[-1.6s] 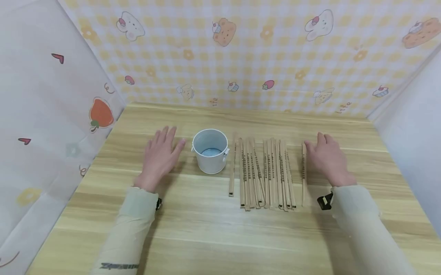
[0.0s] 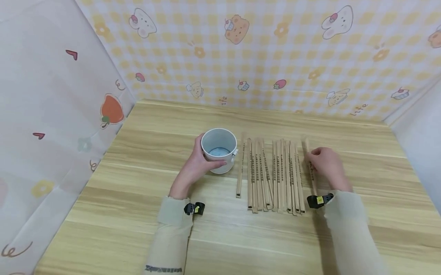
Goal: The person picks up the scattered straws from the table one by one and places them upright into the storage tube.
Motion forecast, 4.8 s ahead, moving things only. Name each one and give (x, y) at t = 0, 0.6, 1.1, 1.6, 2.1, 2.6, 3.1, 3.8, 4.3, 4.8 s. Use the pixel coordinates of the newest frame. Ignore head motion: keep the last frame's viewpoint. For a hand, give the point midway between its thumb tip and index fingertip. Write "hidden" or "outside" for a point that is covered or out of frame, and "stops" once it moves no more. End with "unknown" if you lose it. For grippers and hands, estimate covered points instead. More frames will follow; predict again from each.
straw in brown paper wrapper: (311, 170) (307, 138) (291, 108) (253, 111) (227, 122) (220, 128) stops
right hand: (309, 157) (311, 126) (290, 105) (252, 105) (222, 119) (216, 127) (218, 127) (220, 128) (239, 126) (264, 131)

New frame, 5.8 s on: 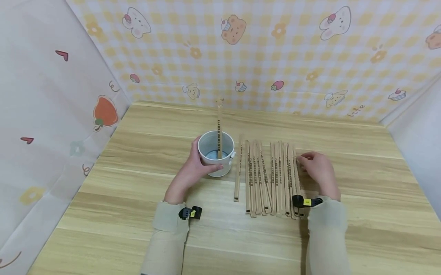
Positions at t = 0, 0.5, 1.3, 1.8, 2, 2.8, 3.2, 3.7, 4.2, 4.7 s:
straw in brown paper wrapper: (298, 181) (297, 181) (297, 175) (307, 154) (308, 148) (286, 110) (266, 104) (247, 112) (231, 122) (225, 129)
right hand: (299, 157) (292, 165) (298, 160) (310, 142) (310, 135) (286, 109) (264, 102) (246, 109) (229, 121) (223, 129)

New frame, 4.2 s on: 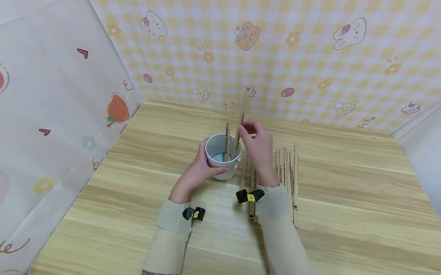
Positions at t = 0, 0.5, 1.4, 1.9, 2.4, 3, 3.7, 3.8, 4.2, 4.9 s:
straw in brown paper wrapper: (240, 125) (234, 132) (229, 131) stops
straw in brown paper wrapper: (296, 176) (296, 176) (296, 176) (296, 176) (296, 176) (296, 176) (293, 174) (293, 174) (295, 172) (299, 147)
right hand: (238, 124) (231, 132) (233, 131) (263, 135) (290, 143) (300, 157) (292, 167) (292, 167) (295, 164) (301, 140)

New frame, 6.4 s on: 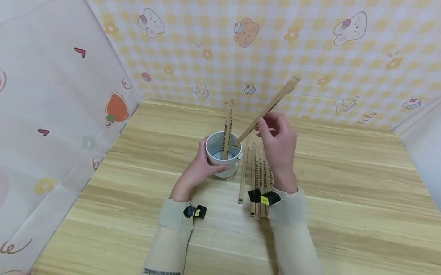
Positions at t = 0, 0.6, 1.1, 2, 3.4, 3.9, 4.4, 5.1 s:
straw in brown paper wrapper: (266, 112) (242, 124) (237, 129) stops
straw in brown paper wrapper: hidden (292, 179) (292, 179) (292, 179) (292, 179) (292, 179) (292, 178) (300, 158)
right hand: (259, 117) (239, 131) (234, 136) (241, 132) (295, 154) (291, 166) (291, 168) (302, 147)

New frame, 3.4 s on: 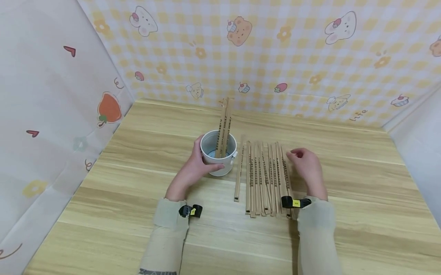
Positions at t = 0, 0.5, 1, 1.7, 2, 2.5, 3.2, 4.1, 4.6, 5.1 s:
straw in brown paper wrapper: (286, 176) (286, 176) (286, 175) (294, 156) (295, 141) (297, 120) (277, 113) (250, 120) (237, 127) (231, 130)
right hand: (289, 152) (285, 164) (285, 166) (296, 145) (298, 134) (298, 120) (279, 113) (251, 118) (236, 126) (230, 129)

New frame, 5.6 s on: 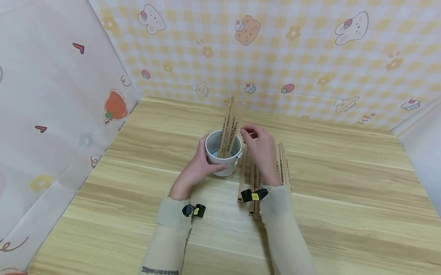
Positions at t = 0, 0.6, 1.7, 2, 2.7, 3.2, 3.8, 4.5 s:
straw in brown paper wrapper: (287, 180) (287, 180) (287, 180) (287, 180) (286, 180) (288, 175) (296, 148) (305, 116)
right hand: (239, 129) (270, 131) (288, 154) (287, 160) (282, 167) (287, 160) (297, 137) (301, 116)

